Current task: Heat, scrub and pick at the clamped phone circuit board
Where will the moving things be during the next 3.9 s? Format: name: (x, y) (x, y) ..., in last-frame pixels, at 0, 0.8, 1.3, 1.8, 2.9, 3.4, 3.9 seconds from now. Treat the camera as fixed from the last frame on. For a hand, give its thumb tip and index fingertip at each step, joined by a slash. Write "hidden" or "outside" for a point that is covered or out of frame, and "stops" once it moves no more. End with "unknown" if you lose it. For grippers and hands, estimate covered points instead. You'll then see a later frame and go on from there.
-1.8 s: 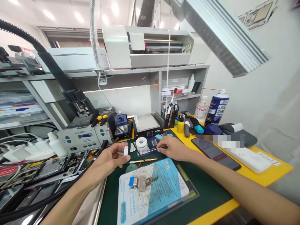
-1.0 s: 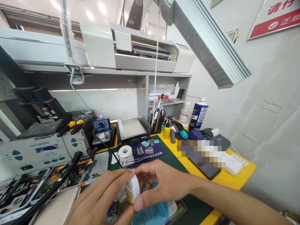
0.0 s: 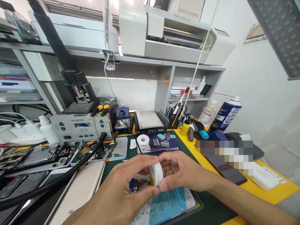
small round tin of yellow flux paste: (159, 174) (164, 170) (168, 171) (169, 172) (166, 172) (165, 172) (163, 174)
white tin lid with yellow label: (154, 174) (147, 168) (146, 170) (146, 172) (162, 172) (159, 172) (157, 175)
left hand: (155, 186)/(162, 159) (151, 177)/(154, 153) (148, 179)/(157, 154) (144, 182)/(155, 156) (151, 186)/(157, 159) (161, 191)/(163, 158) (158, 188)/(165, 161)
right hand: (162, 195)/(150, 171) (177, 174)/(158, 174) (184, 170)/(162, 177) (183, 171)/(161, 176) (171, 176)/(156, 172) (167, 178)/(154, 169) (163, 187)/(157, 172)

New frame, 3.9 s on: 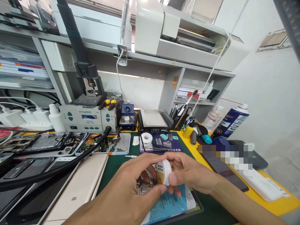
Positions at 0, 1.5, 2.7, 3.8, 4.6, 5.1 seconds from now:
small round tin of yellow flux paste: (167, 173) (164, 170) (165, 173) (127, 149) stops
white tin lid with yellow label: (161, 173) (159, 171) (159, 174) (124, 145) (102, 149) (99, 155)
left hand: (162, 186)/(170, 160) (161, 183)/(163, 158) (159, 191)/(166, 170) (124, 151)/(127, 139) (102, 155)/(104, 144) (96, 160)/(99, 149)
right hand: (168, 184)/(161, 170) (164, 179)/(156, 173) (167, 181)/(154, 182) (164, 166)/(158, 168) (164, 167)/(158, 170) (164, 169)/(158, 171)

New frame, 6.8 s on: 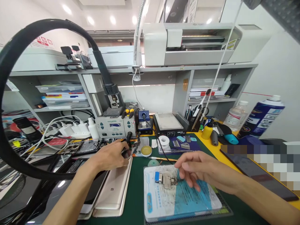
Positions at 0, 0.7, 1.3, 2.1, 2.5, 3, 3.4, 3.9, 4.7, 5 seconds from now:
pale green desoldering wick spool: (153, 164) (153, 164) (153, 164) (153, 164) (150, 164) (142, 169) (141, 170) (135, 182) (137, 164) (150, 163)
left hand: (127, 159)/(129, 151) (132, 161)/(133, 150) (145, 161)/(149, 162) (145, 167)/(153, 163) (145, 171)/(153, 166) (140, 176)/(146, 165) (140, 176)/(140, 172) (133, 163)/(136, 164) (140, 163)/(132, 165) (154, 162)/(147, 164)
right hand: (181, 166)/(177, 169) (181, 166)/(178, 169) (180, 157)/(179, 159) (177, 163)/(178, 163) (180, 163)/(180, 165) (180, 163)/(180, 166) (180, 163)/(180, 166) (177, 162)/(179, 165) stops

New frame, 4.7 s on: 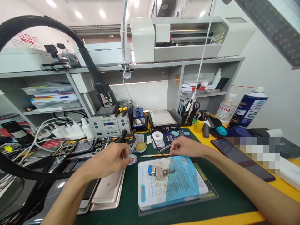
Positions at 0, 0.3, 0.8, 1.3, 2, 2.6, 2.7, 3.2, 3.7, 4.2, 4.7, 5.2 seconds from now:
pale green desoldering wick spool: (132, 159) (142, 158) (150, 163) (157, 163) (159, 166) (159, 166) (159, 166) (159, 167) (160, 166) (160, 164) (160, 164) (160, 157)
left hand: (134, 159)/(127, 161) (146, 156)/(140, 159) (156, 160)/(155, 165) (160, 160)/(160, 157) (162, 165)/(166, 165) (162, 162)/(169, 160) (161, 162)/(169, 160) (161, 166)/(170, 161) (161, 165)/(171, 157) (161, 162)/(168, 158) (160, 164)/(169, 156) (156, 159)/(160, 155)
right hand: (170, 155)/(173, 158) (170, 155)/(173, 158) (168, 144)/(169, 146) (164, 156)/(163, 163) (166, 158)/(165, 163) (166, 159)/(166, 163) (167, 160)/(166, 164) (166, 162)/(166, 172) (166, 159)/(164, 164) (167, 157)/(164, 163) (168, 159)/(168, 166) (167, 159)/(165, 158)

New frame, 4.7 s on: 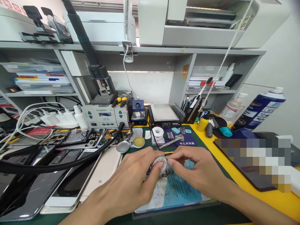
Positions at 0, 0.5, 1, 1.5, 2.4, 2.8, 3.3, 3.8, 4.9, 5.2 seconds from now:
pale green desoldering wick spool: (160, 165) (160, 157) (162, 158) (164, 161) stops
left hand: (161, 165)/(172, 156) (156, 159)/(161, 155) (152, 161)/(157, 166) (154, 164)/(160, 168) (157, 165)/(161, 168) (157, 164)/(161, 168) (158, 164)/(161, 168) (157, 163)/(161, 167) (156, 165)/(161, 168) (155, 169)/(161, 172)
right hand: (169, 160)/(169, 168) (168, 160)/(166, 158) (169, 168)/(171, 174) (171, 170)/(173, 178) (170, 172)/(172, 179) (171, 168)/(172, 177) (173, 169)/(173, 177) (172, 168)/(172, 175) (173, 170)/(173, 177) (174, 170)/(174, 178)

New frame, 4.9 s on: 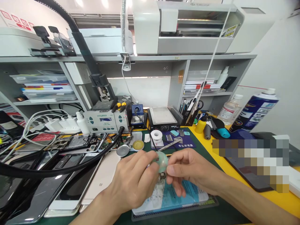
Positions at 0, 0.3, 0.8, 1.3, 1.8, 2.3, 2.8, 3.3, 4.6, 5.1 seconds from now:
left hand: (153, 167)/(157, 169) (152, 170)/(157, 174) (152, 168)/(158, 169) (161, 171)/(159, 149) (161, 171)/(159, 150) (161, 171)/(160, 151) (162, 170)/(160, 155) (160, 172)/(164, 156) (157, 174)/(166, 157) (156, 172)/(166, 156)
right hand: (168, 171)/(168, 177) (169, 171)/(170, 179) (169, 166)/(170, 173) (170, 164)/(172, 171) (170, 159)/(174, 168) (169, 165)/(173, 173) (169, 163)/(174, 171) (168, 169)/(172, 175) (171, 164)/(175, 169) (173, 160)/(175, 166)

